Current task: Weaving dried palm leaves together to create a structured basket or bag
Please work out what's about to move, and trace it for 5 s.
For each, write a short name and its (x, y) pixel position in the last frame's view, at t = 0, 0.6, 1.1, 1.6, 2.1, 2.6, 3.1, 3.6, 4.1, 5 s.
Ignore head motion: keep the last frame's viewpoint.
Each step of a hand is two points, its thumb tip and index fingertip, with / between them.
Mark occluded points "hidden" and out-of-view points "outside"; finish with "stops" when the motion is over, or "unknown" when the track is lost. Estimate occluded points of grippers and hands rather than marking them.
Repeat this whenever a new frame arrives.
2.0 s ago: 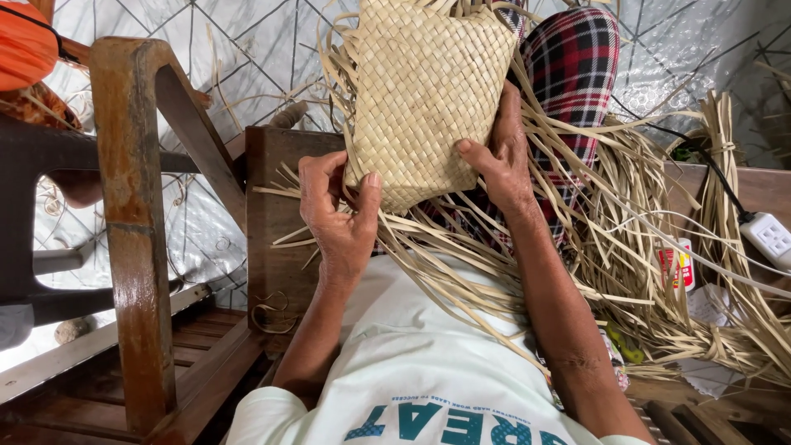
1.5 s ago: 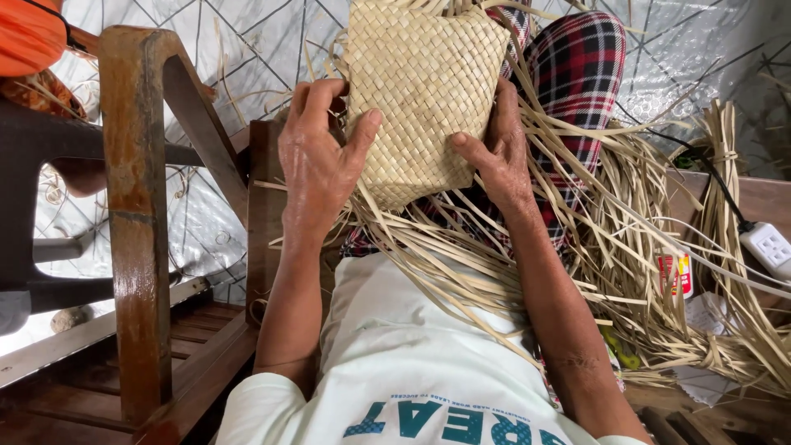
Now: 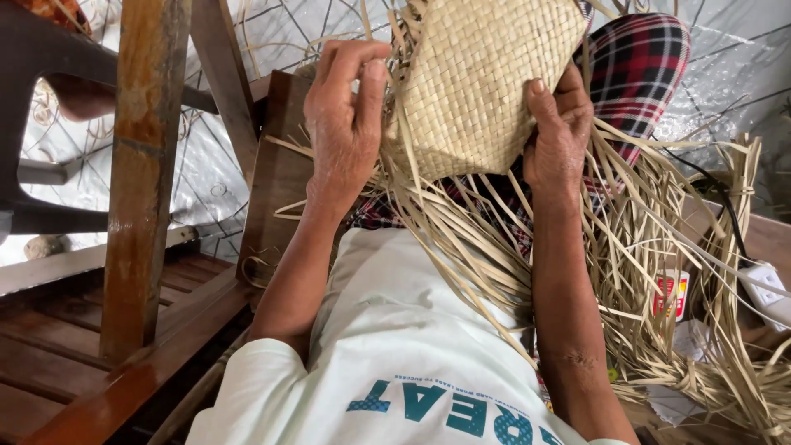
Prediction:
partly woven palm-leaf basket: (482, 80) (490, 76) (489, 76) (496, 76) (497, 76) (500, 77) (532, 97) (549, 118) (514, 115) (494, 110)
left hand: (383, 66)/(393, 54) (388, 153)/(386, 140) (405, 152)/(394, 140) (425, 148)/(400, 138) (412, 150)/(415, 142) (450, 181)/(452, 155) (501, 222)/(512, 184) (497, 212)/(521, 202) (481, 166)/(488, 178) (469, 155)/(458, 179)
right hand: (530, 91)/(544, 62) (540, 86)/(539, 69) (542, 86)/(538, 73) (542, 93)/(541, 66) (536, 103)/(549, 60) (556, 105)/(566, 71) (556, 214)/(571, 136) (504, 222)/(594, 147) (493, 219)/(564, 143) (465, 235)/(527, 159)

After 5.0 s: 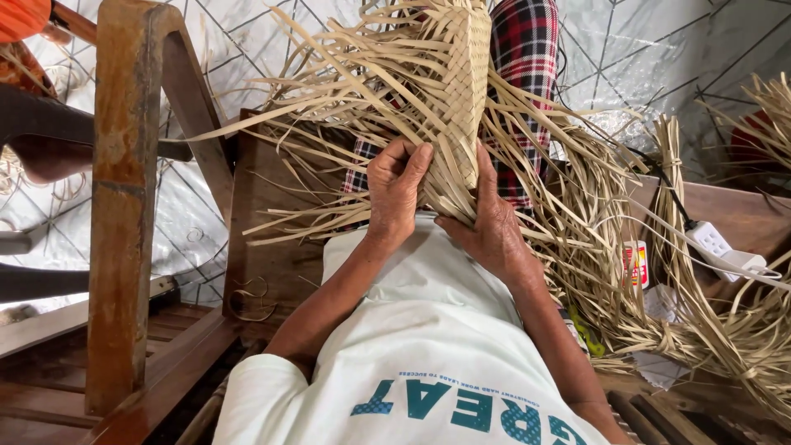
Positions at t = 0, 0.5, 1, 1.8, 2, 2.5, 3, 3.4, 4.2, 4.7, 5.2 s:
partly woven palm-leaf basket: (445, 105) (442, 103) (444, 98) (446, 114) (452, 121) (469, 127) (460, 126) (459, 111) (466, 113) stops
left hand: (430, 146)/(424, 169) (422, 145)/(420, 168) (418, 141)/(412, 161) (438, 168)/(437, 179) (440, 172)/(443, 177) (437, 173)/(437, 167) (433, 161)/(429, 145) (446, 136)/(433, 128) (441, 137)/(437, 147) (450, 137)/(444, 154) (452, 135)/(448, 154)
right hand: (440, 223)/(482, 144) (439, 221)/(473, 139) (549, 276)/(554, 223) (438, 105)/(456, 31) (448, 109)/(465, 55) (510, 120)/(500, 70) (523, 134)/(519, 63) (428, 196)/(495, 106) (444, 174)/(498, 107) (454, 173)/(502, 110) (455, 174)/(502, 111)

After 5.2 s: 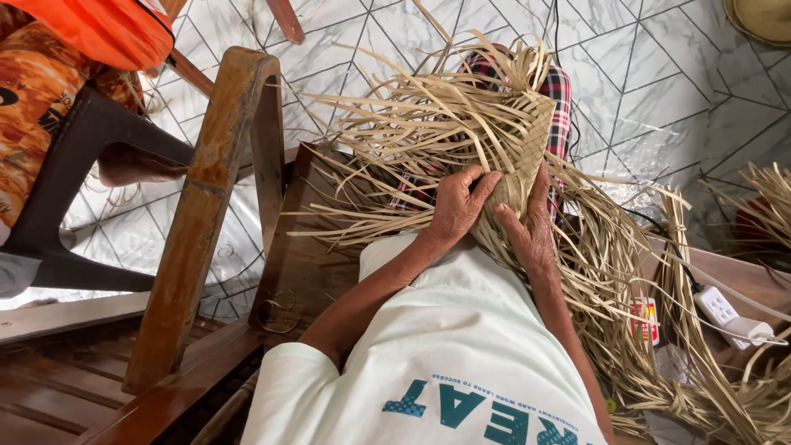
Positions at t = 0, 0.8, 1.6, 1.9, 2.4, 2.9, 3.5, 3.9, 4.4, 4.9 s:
left hand: (496, 173)/(489, 189) (494, 170)/(488, 187) (497, 171)/(489, 189) (499, 172)/(489, 190) (500, 172)/(486, 194) (497, 168)/(496, 180) (507, 168)/(490, 160) (510, 168)/(501, 166) (517, 173)/(506, 172) (518, 176)/(497, 173)
right hand: (495, 206)/(540, 158) (494, 205)/(537, 157) (496, 206)/(539, 160) (496, 207)/(538, 160) (503, 208)/(546, 159) (512, 208)/(540, 164) (521, 190)/(520, 167) (518, 192)/(519, 173) (522, 186)/(520, 182) (522, 176)/(511, 165)

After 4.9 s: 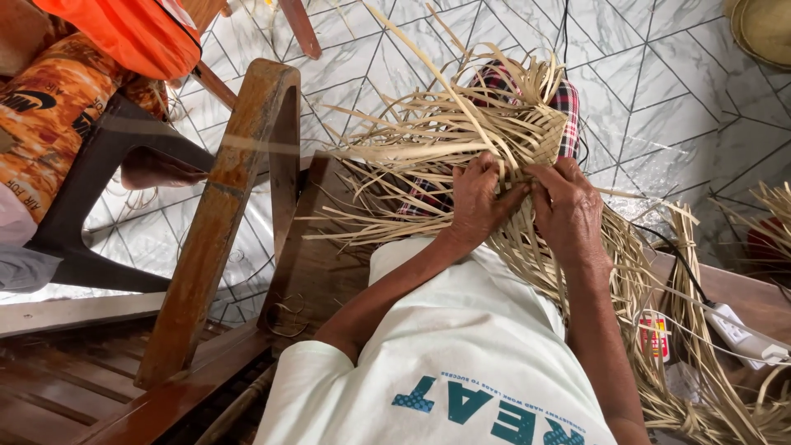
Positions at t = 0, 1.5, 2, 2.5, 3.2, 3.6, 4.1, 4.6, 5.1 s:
partly woven palm-leaf basket: (525, 155) (532, 157) (543, 157) (529, 148) (523, 160) (532, 163) (529, 166) stops
left hand: (531, 185)/(510, 181) (537, 185)/(528, 199) (502, 202)/(516, 174) (517, 177)/(520, 184) (521, 173)/(518, 180) (538, 158)/(533, 180) (501, 192)/(503, 192) (491, 189)/(500, 188) (509, 186)/(506, 190)
right hand: (535, 184)/(524, 173) (530, 179)/(542, 176) (483, 226)/(484, 187) (489, 241)/(480, 210) (546, 175)/(559, 145) (500, 228)/(563, 165) (501, 229)/(568, 172) (500, 232)/(565, 173) (501, 235)/(560, 175)

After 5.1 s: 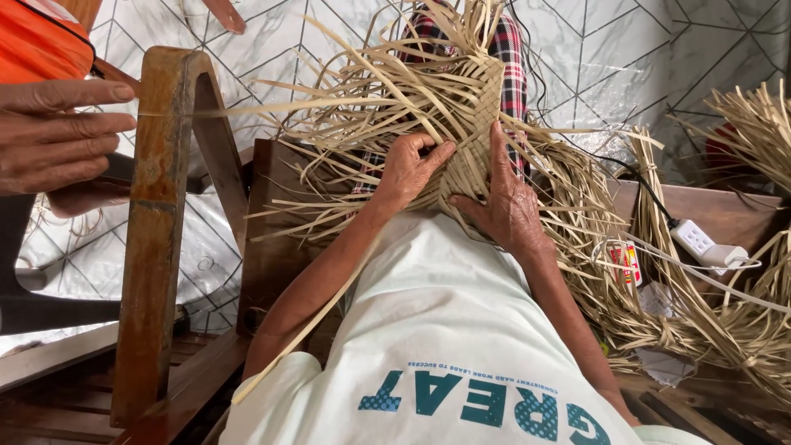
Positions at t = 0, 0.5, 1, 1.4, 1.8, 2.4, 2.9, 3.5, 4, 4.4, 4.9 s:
partly woven palm-leaf basket: (465, 126) (465, 129) (448, 99) (457, 102) (457, 110) stops
left hand: (450, 146)/(450, 151) (456, 158)/(458, 168) (432, 118)/(437, 128) (443, 124)/(450, 134) (448, 129)/(449, 138) (464, 135)/(463, 128) (468, 132)/(466, 123) (444, 147)/(446, 152) (378, 186)/(381, 178) (375, 151)/(385, 143) (446, 147)/(445, 157)
right hand: (453, 199)/(499, 125) (507, 101)/(502, 85) (474, 123)/(497, 126) (484, 164)/(510, 176) (476, 98)/(494, 90) (473, 113)/(493, 117) (474, 113)/(491, 135) (482, 111)/(493, 141) stops

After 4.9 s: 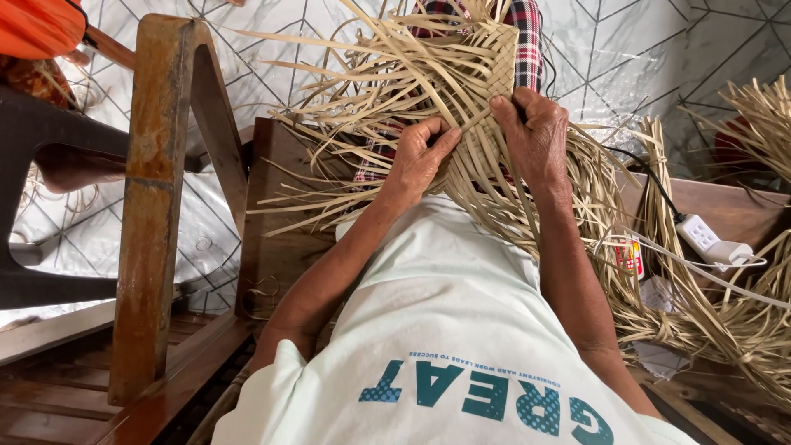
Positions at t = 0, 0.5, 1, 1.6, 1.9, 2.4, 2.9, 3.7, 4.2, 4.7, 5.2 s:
left hand: (460, 133)/(458, 144) (467, 138)/(467, 146) (462, 140)/(462, 145) (464, 151)/(464, 153) (467, 153)/(463, 155) (463, 147)/(473, 147) (468, 139)/(472, 147) (469, 137)/(472, 149) (471, 143)/(460, 149) (467, 142)/(462, 144) (462, 136)/(468, 138)
right hand: (496, 97)/(510, 130) (496, 100)/(515, 131) (498, 95)/(508, 128) (458, 119)/(459, 115) (458, 126)/(465, 125) (458, 198)/(465, 202) (482, 209)/(483, 222) (483, 159)/(481, 170) (450, 146)/(439, 119) (463, 116)/(470, 116) (481, 131)/(483, 147)

